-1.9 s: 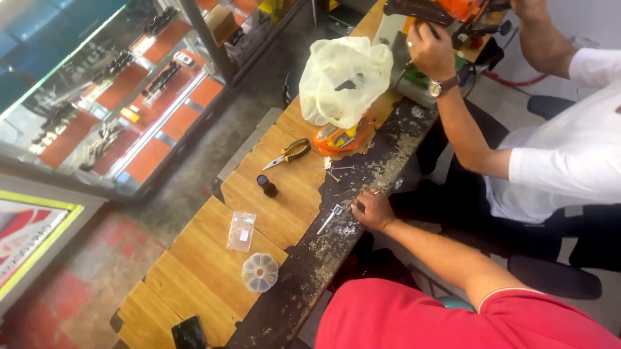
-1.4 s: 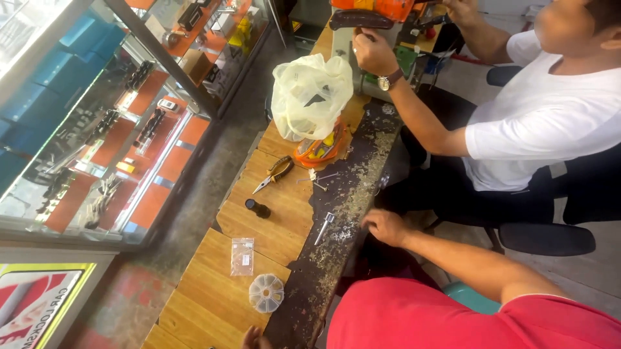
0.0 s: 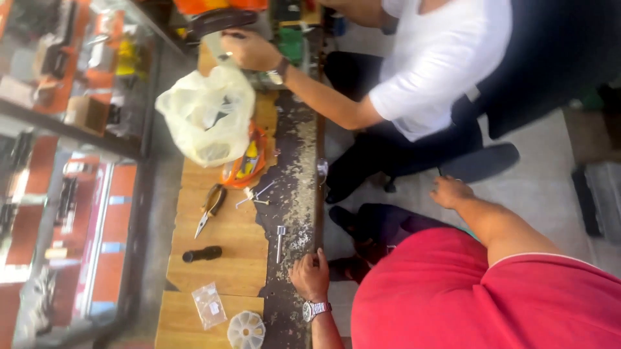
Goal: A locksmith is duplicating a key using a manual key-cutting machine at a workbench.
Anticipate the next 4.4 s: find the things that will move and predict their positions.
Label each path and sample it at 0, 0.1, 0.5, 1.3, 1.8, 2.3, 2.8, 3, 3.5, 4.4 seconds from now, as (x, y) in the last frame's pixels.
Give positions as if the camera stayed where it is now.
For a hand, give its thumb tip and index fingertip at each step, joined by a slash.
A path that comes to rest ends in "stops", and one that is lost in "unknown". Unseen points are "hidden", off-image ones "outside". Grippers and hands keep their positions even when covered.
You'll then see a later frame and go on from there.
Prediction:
left hand: (318, 250)/(317, 262) (319, 249)/(319, 263) (300, 253)/(304, 268) (293, 257)/(302, 270) (297, 253)/(306, 267) (294, 254)/(300, 265) stops
right hand: (430, 192)/(434, 181) (433, 176)/(439, 166) (442, 160)/(453, 166) (443, 160)/(455, 171) (426, 233)/(405, 224) (423, 230)/(402, 222) stops

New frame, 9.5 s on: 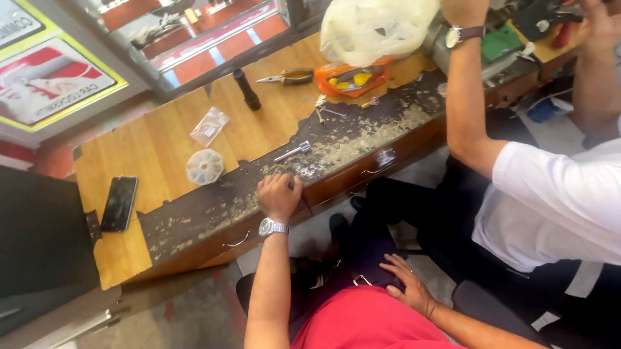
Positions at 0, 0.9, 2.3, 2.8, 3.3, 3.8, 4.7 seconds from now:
silver lock cylinder with long stem: (294, 151) (298, 150) (268, 168) stops
left hand: (297, 176)/(293, 188) (299, 158)/(292, 145) (266, 176)/(267, 169) stops

